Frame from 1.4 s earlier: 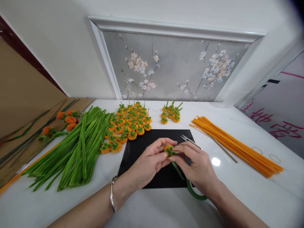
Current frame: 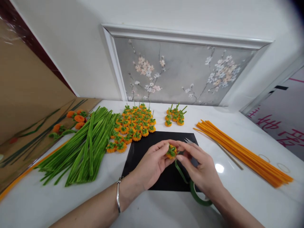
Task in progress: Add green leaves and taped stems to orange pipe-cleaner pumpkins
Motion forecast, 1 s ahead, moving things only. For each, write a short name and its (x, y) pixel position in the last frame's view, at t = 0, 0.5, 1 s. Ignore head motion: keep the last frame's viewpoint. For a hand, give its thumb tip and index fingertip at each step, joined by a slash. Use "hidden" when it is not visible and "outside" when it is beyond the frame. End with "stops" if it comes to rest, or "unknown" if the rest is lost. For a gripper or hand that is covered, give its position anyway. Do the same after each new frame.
orange pipe-cleaner pumpkin with green leaves: (172, 152) (174, 157) (159, 155)
left hand: (170, 144)/(177, 144) (176, 151)/(181, 150) (170, 155)/(170, 154)
right hand: (179, 155)/(175, 142) (175, 155)/(174, 144) (188, 155)/(184, 143)

